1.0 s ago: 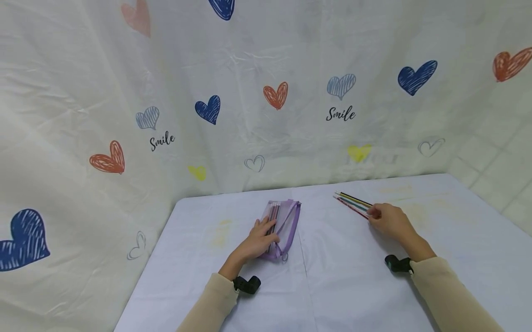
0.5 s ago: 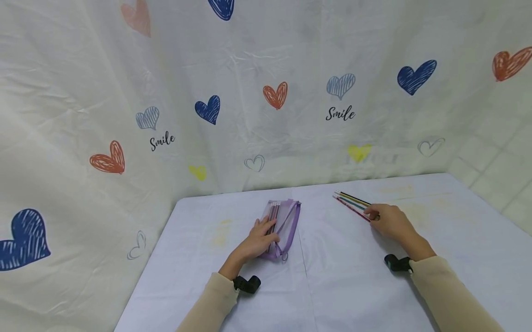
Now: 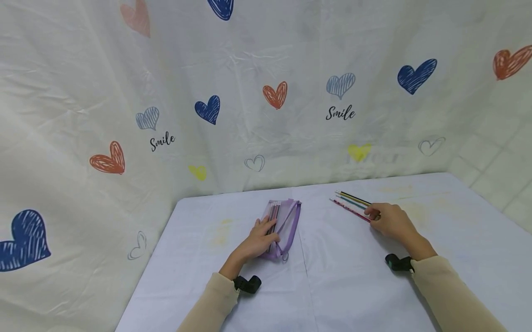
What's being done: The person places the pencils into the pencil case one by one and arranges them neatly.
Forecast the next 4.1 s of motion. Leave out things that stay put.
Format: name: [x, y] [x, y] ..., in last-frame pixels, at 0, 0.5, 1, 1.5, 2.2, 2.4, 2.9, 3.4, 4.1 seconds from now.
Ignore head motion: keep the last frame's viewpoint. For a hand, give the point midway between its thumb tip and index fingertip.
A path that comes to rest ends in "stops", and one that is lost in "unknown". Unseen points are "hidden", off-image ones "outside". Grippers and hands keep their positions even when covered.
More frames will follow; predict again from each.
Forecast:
red pencil: [357, 214] [354, 211] [348, 208] [343, 210] [334, 219] [331, 221] [321, 225] [312, 227] [302, 226]
right hand: [377, 221] [371, 219] [364, 215] [356, 215] [346, 224] [344, 227] [335, 231] [324, 231] [310, 227]

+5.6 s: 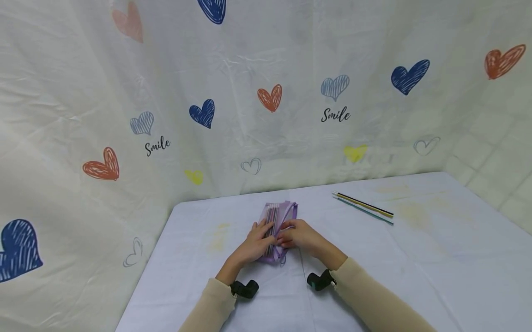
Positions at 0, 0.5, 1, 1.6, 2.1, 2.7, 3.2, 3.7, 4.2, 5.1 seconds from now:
right hand: [287, 233] [290, 230] [311, 221] [339, 217] [354, 210] [369, 208] [377, 213] [379, 220] [380, 219] [378, 215]

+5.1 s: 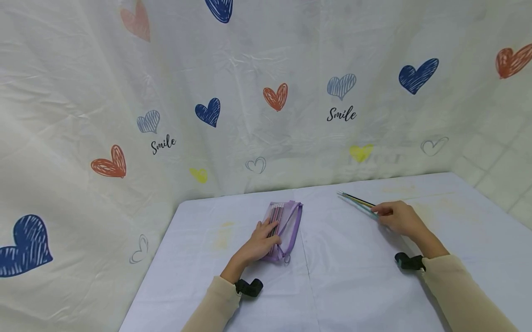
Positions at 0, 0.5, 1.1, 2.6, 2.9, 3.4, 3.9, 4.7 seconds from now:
teal pencil: [364, 209] [360, 209] [344, 218] [313, 229] [311, 228] [302, 230] [292, 232] hidden
right hand: [384, 216] [375, 215] [359, 223] [324, 231] [320, 229] [310, 232] [298, 234] [292, 235]

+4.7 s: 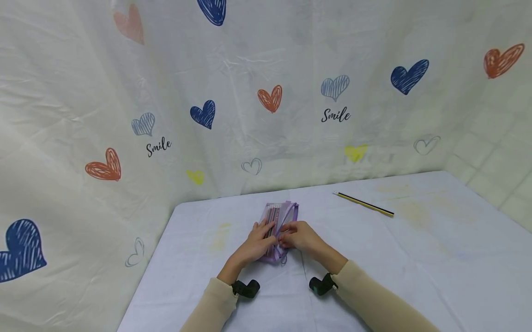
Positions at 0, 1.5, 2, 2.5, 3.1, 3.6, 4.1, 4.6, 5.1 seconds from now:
right hand: [288, 235] [310, 222] [341, 210] [365, 203] [379, 201] [384, 205] [385, 213] stops

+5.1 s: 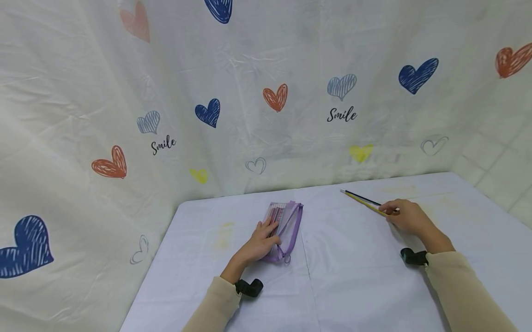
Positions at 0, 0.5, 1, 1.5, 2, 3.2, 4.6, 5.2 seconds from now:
yellow pencil: [370, 207] [367, 209] [362, 207] [354, 207] [337, 218] [319, 223] [293, 235] [293, 235]
right hand: [392, 215] [391, 217] [386, 215] [376, 214] [360, 224] [334, 229] [300, 239] [300, 242]

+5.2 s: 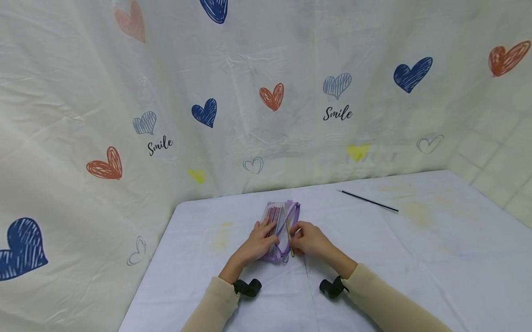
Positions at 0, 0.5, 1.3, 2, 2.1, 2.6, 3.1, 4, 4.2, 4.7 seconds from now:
right hand: [297, 241] [297, 239] [295, 239] [287, 235] [288, 234] [290, 233] [292, 232] [334, 209] [344, 205] [365, 199]

